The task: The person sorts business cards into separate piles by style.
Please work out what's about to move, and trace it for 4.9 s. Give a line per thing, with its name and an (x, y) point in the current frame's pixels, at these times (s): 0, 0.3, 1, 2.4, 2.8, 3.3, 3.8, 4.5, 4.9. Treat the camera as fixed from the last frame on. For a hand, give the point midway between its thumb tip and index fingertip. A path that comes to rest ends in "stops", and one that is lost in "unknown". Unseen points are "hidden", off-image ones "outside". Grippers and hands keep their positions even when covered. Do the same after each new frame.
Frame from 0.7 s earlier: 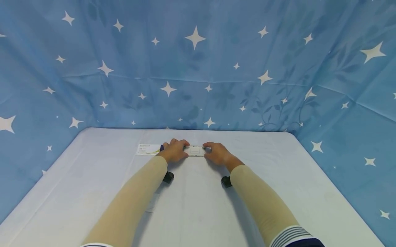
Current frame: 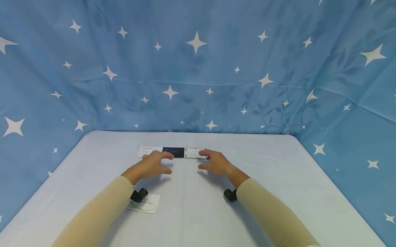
white business card with yellow accent: (144, 202) (144, 202) (147, 197) (162, 188) (177, 173) (191, 155) (195, 152) (196, 152) (193, 150)
left hand: (175, 164) (160, 181) (150, 197) (161, 190) (174, 173) (190, 156) (194, 152) (194, 152) (191, 151)
right hand: (200, 159) (187, 172) (169, 189) (175, 186) (189, 173) (203, 156) (206, 153) (206, 152) (203, 151)

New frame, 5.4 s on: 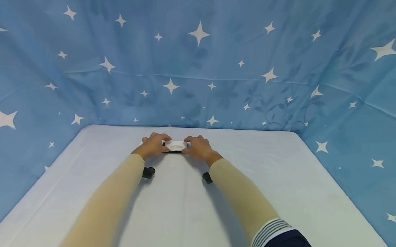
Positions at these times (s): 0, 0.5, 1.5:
white business card with yellow accent: (176, 145) (158, 145) (150, 147)
left hand: (173, 145) (155, 145) (146, 146)
right hand: (186, 146) (168, 145) (159, 147)

